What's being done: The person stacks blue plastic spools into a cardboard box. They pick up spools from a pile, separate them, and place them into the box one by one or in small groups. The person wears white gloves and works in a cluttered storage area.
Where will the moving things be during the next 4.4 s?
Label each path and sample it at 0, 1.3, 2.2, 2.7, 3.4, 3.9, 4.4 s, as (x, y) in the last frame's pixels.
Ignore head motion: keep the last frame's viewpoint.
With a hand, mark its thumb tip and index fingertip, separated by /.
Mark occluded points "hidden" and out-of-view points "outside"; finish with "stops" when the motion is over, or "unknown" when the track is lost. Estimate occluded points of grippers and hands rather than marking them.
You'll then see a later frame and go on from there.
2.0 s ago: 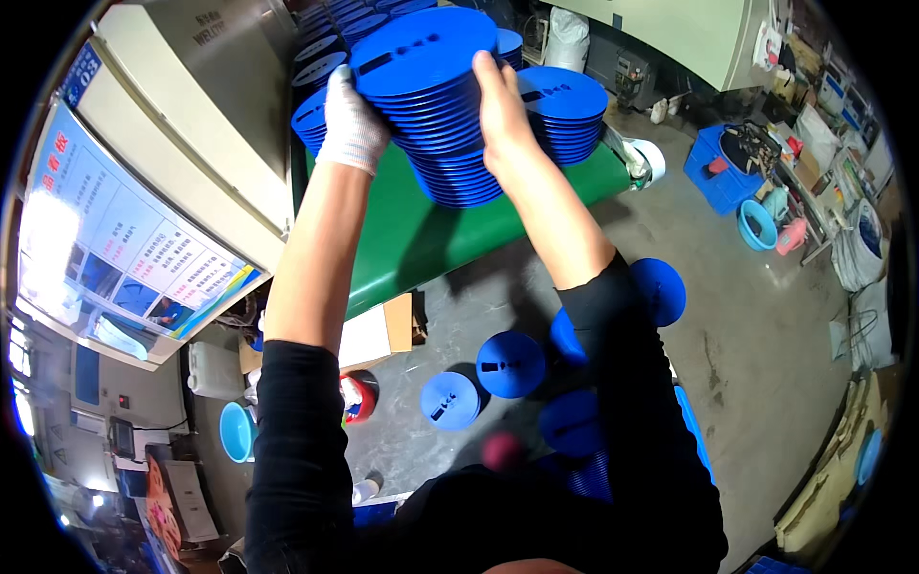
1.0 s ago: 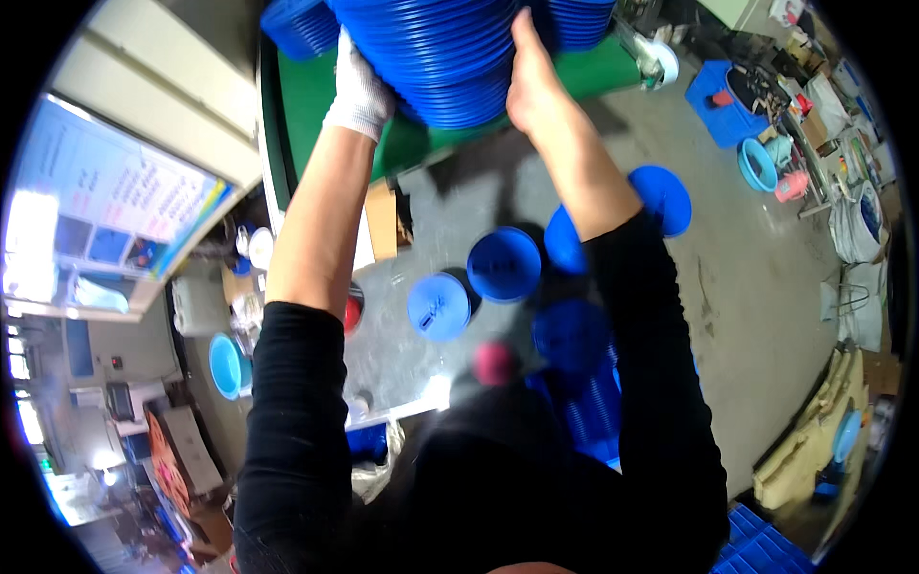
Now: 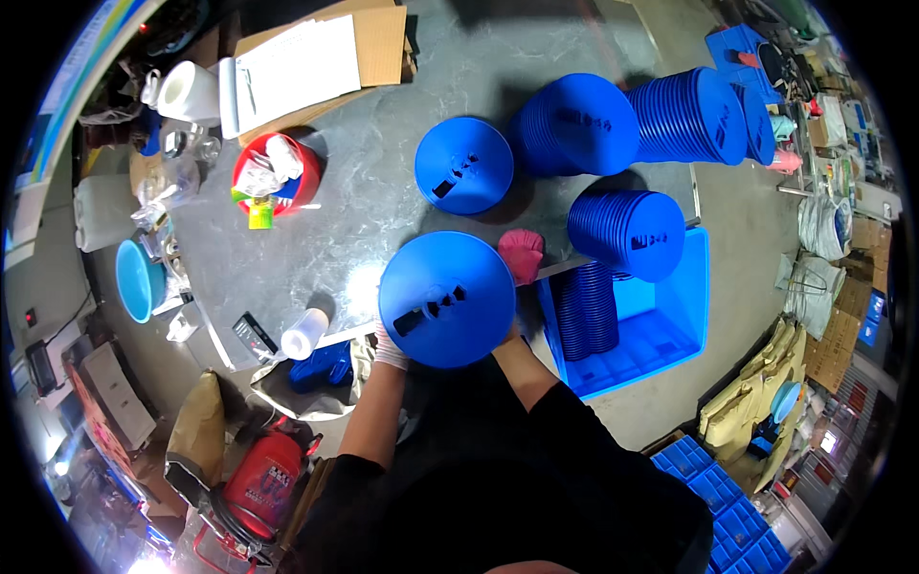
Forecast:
short stack of small blue spools: hidden hidden (503, 109) (470, 165) (488, 175) (488, 175) hidden

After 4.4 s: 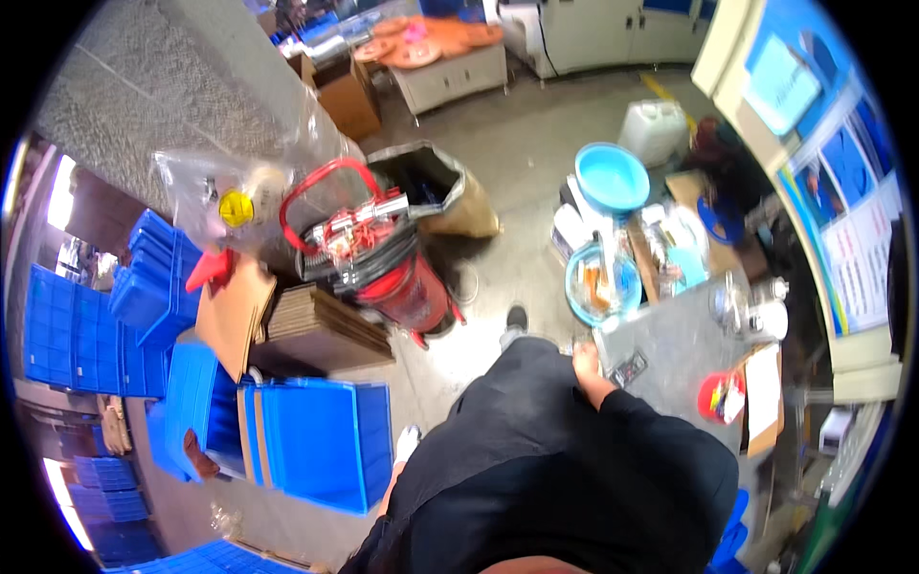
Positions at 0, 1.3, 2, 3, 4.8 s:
stack of large blue spools: hidden (322, 93) (322, 93) (334, 105) (296, 74)
left hand: (416, 446)/(416, 447) (412, 188)/(415, 193) (314, 161)/(315, 168) (290, 149)/(292, 149) (273, 141)/(276, 141)
right hand: (561, 354)/(571, 348) (521, 124)/(524, 127) (367, 107)/(369, 109) (340, 106)/(353, 102) (311, 76)/(314, 79)

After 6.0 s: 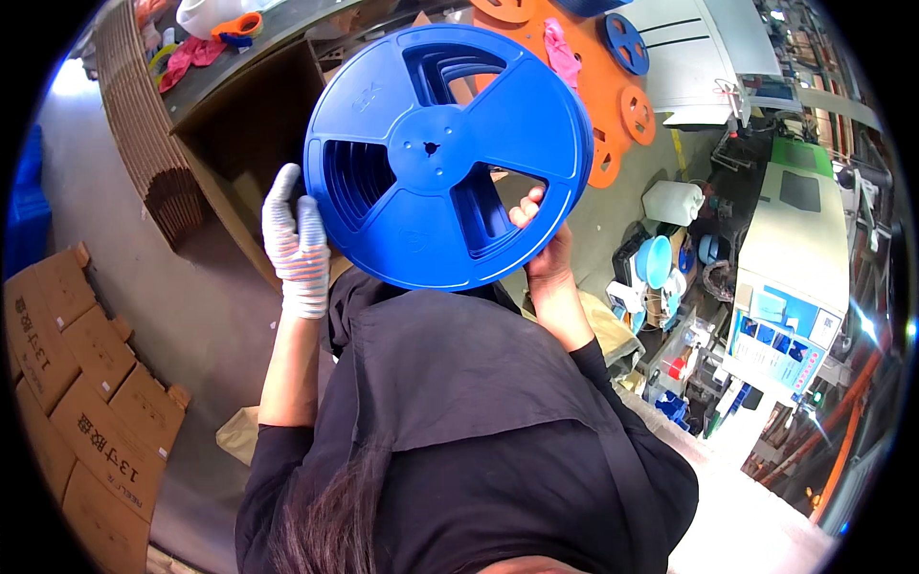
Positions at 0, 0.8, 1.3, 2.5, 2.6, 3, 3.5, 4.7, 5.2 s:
stack of large blue spools: (445, 155) (472, 159) (472, 151) (451, 142) (448, 145) (473, 138) (462, 142) (498, 190) (443, 170)
small bunch of large blue spools: hidden (295, 187) (302, 191) (291, 171) (226, 196) (220, 227) (412, 154) (283, 205) (321, 207)
left hand: (304, 199)/(295, 168) (270, 233)/(333, 177) (275, 233)/(334, 179) (330, 203)/(295, 153) (258, 224)/(270, 164) (210, 269)/(245, 198) (421, 194)/(366, 137) (265, 258)/(333, 199) (354, 261)/(349, 207)
right hand: (553, 209)/(532, 192) (542, 201)/(527, 185) (555, 215)/(545, 186) (556, 216)/(537, 184) (565, 217)/(546, 184) (600, 213)/(589, 180) (508, 224)/(486, 186) (559, 201)/(536, 195) (448, 202)/(456, 183)

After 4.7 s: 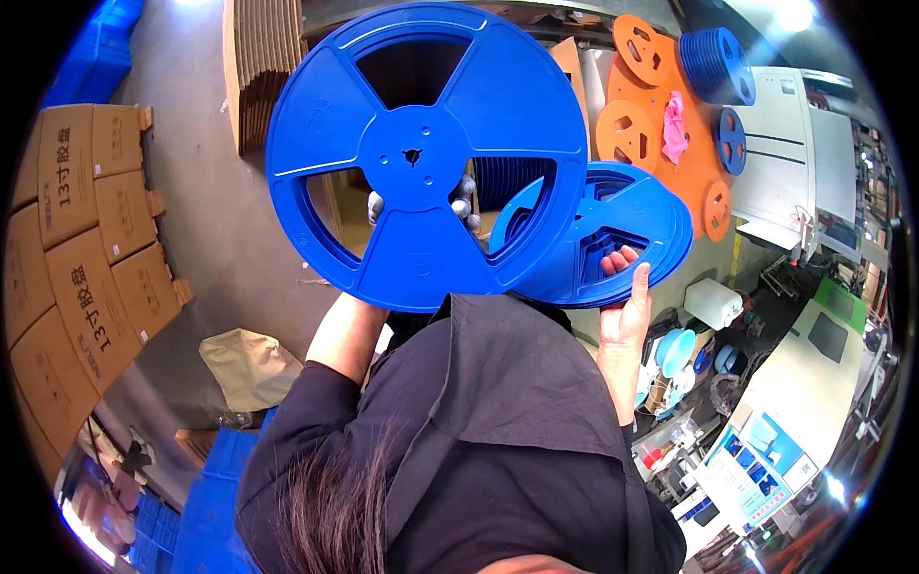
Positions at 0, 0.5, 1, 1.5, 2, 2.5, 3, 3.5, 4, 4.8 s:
stack of large blue spools: (610, 234) (589, 195) (549, 183) (553, 181) (533, 181) (531, 196) (537, 213) (543, 195) (593, 237) (567, 237)
small bunch of large blue spools: (419, 156) (453, 176) (449, 188) (458, 180) (484, 129) (480, 138) (490, 149) (339, 127) (439, 165) (361, 167)
left hand: (379, 199)/(468, 174) (472, 242)/(473, 188) (478, 278)/(469, 193) (489, 276)/(472, 178) (466, 164)/(413, 69) (478, 186)/(444, 88) (485, 196)/(452, 98) (287, 177)/(380, 116) (396, 184)/(471, 169) (331, 198)/(376, 164)
right hand: (648, 265)/(626, 250) (567, 226)/(575, 211) (517, 207)/(526, 192) (525, 206)/(530, 185) (627, 222)/(589, 175) (630, 235)/(575, 196) (597, 251)/(564, 225) (609, 259)/(590, 235) (627, 302)/(618, 283) (622, 313)/(609, 293)

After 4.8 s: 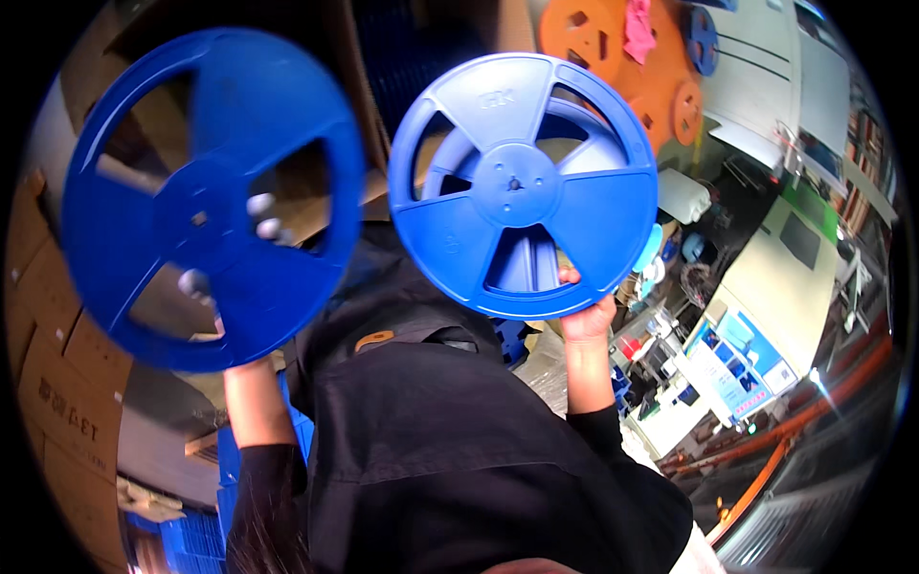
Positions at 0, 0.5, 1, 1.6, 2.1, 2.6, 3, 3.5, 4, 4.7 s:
stack of large blue spools: (521, 187) (511, 199) (555, 206) (529, 237) (530, 220) (532, 189) (537, 160) (517, 167) (515, 175) (498, 164)
small bunch of large blue spools: (208, 208) (217, 201) (417, 184) (309, 191) (293, 210) (240, 200) (284, 136) hidden hidden hidden
left hand: (186, 282)/(231, 185) (220, 254)/(256, 179) (399, 233)/(366, 147) (284, 242)/(359, 196) (262, 268)/(339, 209) (270, 216)/(272, 186) (288, 137)/(278, 128) (267, 112)/(271, 108) (277, 137)/(279, 123) (350, 178)/(336, 132)
right hand: (600, 286)/(583, 256) (609, 284)/(595, 271) (555, 296)/(548, 267) (570, 288)/(550, 259) (604, 265)/(576, 241) (627, 226)/(599, 199) (627, 215)/(618, 183) (621, 220)/(603, 189) (630, 244)/(619, 220) (608, 230)/(591, 199)

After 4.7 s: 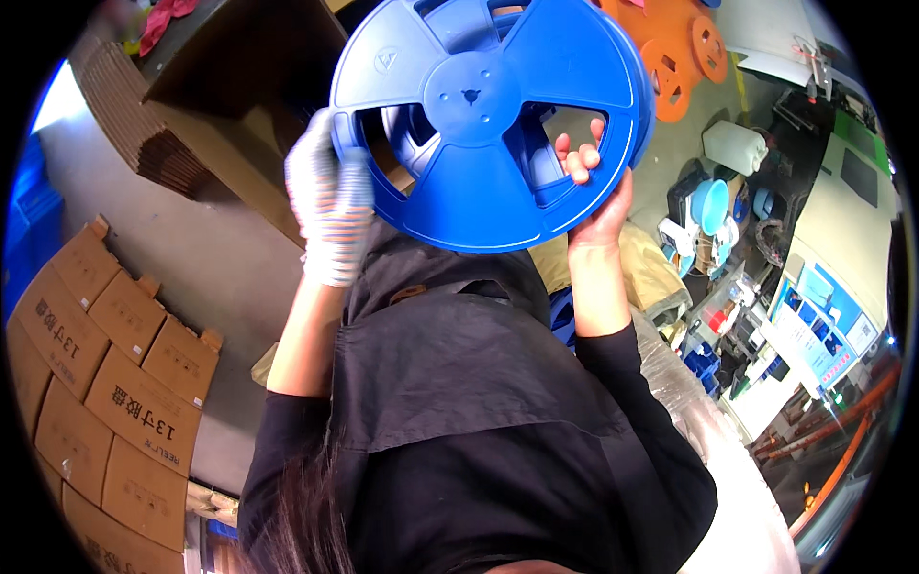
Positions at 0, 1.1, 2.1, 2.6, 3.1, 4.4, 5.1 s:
stack of large blue spools: (488, 112) (557, 153) (540, 113) (523, 80) (529, 69) (566, 137) (556, 121)
small bunch of large blue spools: hidden (339, 128) (202, 160) (215, 166) (325, 132) (304, 138) (224, 201)
left hand: (352, 148)/(331, 114) (289, 161)/(400, 126) (180, 238)/(228, 146) (217, 194)/(262, 131) (352, 161)/(392, 124) (269, 176)/(364, 123) (213, 268)/(248, 183)
right hand: (617, 152)/(590, 123) (626, 167)/(605, 145) (671, 195)/(664, 162) (678, 157)/(650, 117) (550, 172)/(538, 127) (689, 200)/(644, 169) (665, 200)/(655, 185)

